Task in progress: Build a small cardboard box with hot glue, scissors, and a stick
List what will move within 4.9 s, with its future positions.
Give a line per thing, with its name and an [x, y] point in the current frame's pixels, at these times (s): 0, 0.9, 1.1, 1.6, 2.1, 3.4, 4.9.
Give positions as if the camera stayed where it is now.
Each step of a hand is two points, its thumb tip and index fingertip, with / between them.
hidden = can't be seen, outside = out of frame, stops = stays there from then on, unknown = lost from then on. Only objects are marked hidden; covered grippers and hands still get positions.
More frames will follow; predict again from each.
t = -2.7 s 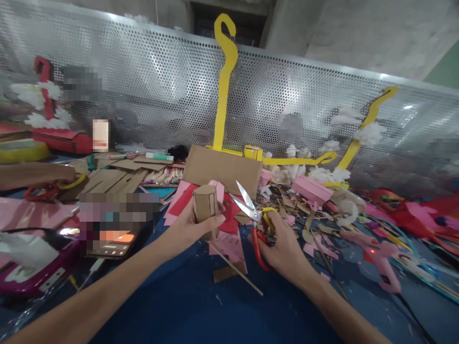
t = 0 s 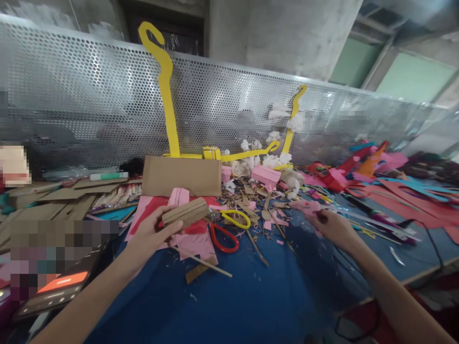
small brown cardboard box: [186, 214] [188, 216] [186, 220] [183, 231] [189, 240] [192, 233] [186, 229]
pink hot glue gun: [311, 210] [299, 189] [252, 194] [232, 216] [234, 220] [236, 222] [232, 224]
left hand: [187, 223]/[181, 210] [182, 218]/[175, 207] [181, 215]/[179, 209] [183, 212]/[189, 211] [188, 220]/[197, 216] [192, 224]/[191, 218] [185, 216]/[183, 217]
right hand: [307, 215]/[318, 222] [290, 199]/[296, 208] [248, 203]/[254, 216] [229, 228]/[223, 230] [229, 232]/[222, 232] [230, 235]/[223, 229] [227, 234]/[228, 244]

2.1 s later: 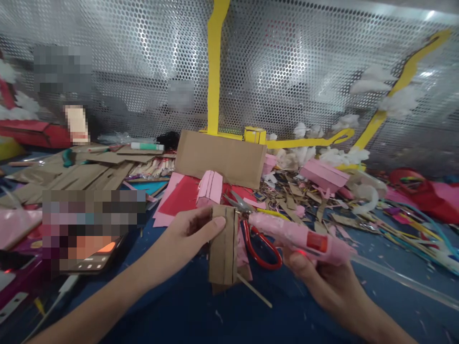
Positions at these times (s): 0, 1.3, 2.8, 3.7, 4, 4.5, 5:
small brown cardboard box: [224, 245] [230, 237] [222, 228] [218, 224] [216, 221] stops
pink hot glue gun: [303, 241] [301, 243] [293, 243] [291, 244] [290, 245] [293, 244] [290, 246]
left hand: [227, 218]/[235, 212] [232, 226]/[228, 214] [224, 212]/[218, 210] [215, 205]/[218, 196] [212, 202]/[218, 194] [207, 195]/[213, 194] [209, 200]/[215, 191]
right hand: [285, 253]/[269, 244] [281, 254]/[267, 238] [279, 252]/[274, 262] [279, 253]/[269, 256] [278, 255]/[264, 248] [279, 254]/[263, 246] [278, 255]/[260, 245]

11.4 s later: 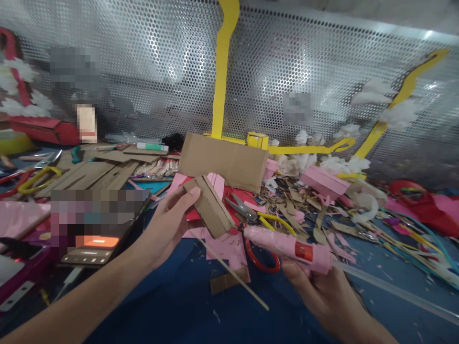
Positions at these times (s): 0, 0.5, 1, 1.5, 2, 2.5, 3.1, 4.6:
small brown cardboard box: [209, 207] [210, 208] [210, 208] [211, 209] [216, 218] [218, 221] stops
left hand: [202, 189]/[210, 185] [201, 189]/[208, 185] [201, 189]/[209, 184] [203, 190]/[209, 187] [208, 198]/[215, 198] [212, 201]/[218, 196] stops
right hand: [281, 258]/[268, 247] [279, 260]/[260, 243] [281, 259]/[269, 254] [280, 258]/[264, 245] [279, 259]/[264, 250] [278, 258]/[262, 242] stops

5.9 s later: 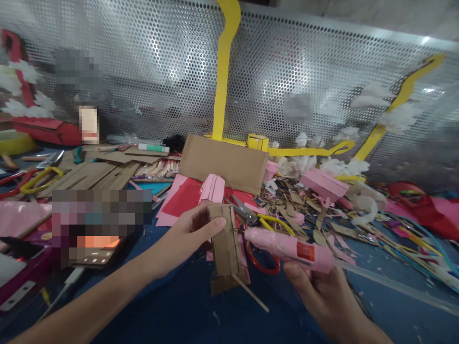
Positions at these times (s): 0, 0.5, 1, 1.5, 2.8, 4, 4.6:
small brown cardboard box: [225, 240] [225, 237] [230, 229] [230, 226] [231, 226] stops
left hand: [227, 218]/[231, 217] [226, 217]/[229, 211] [227, 221]/[224, 206] [229, 223]/[220, 208] [230, 226]/[221, 210] [231, 229]/[222, 211] [232, 230]/[223, 212]
right hand: [281, 257]/[267, 246] [280, 256]/[268, 254] [283, 251]/[266, 243] [285, 251]/[275, 252] [285, 250]/[283, 265] [285, 250]/[271, 247] [286, 250]/[271, 246]

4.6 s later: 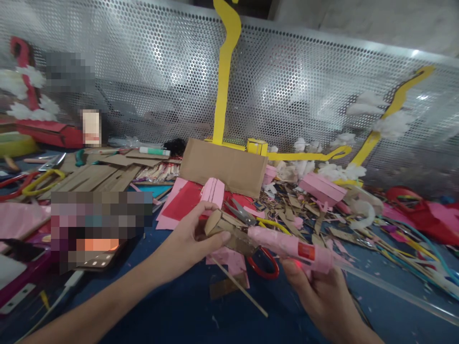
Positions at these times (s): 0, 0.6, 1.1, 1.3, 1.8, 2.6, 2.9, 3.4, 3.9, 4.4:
small brown cardboard box: [231, 233] [229, 230] [228, 226] [227, 227] [224, 235] [221, 244] [221, 246] [220, 251] [220, 255] [220, 255]
pink hot glue gun: [294, 248] [294, 247] [294, 246] [294, 246] [295, 248] [290, 246] [288, 245] [291, 242] [297, 237] [295, 240]
left hand: [231, 233]/[223, 216] [228, 228]/[219, 213] [225, 222]/[217, 210] [225, 222]/[218, 210] [221, 216]/[219, 210] [227, 219]/[231, 218] [227, 221]/[233, 219] [229, 225]/[236, 223] [231, 230]/[239, 226] [232, 232]/[239, 224]
right hand: [284, 254]/[269, 250] [283, 253]/[276, 265] [283, 254]/[276, 260] [282, 255]/[273, 256] [284, 257]/[268, 247] [282, 258]/[290, 288] [284, 257]/[293, 289] [287, 253]/[293, 287] [291, 249]/[282, 268] [288, 250]/[287, 274]

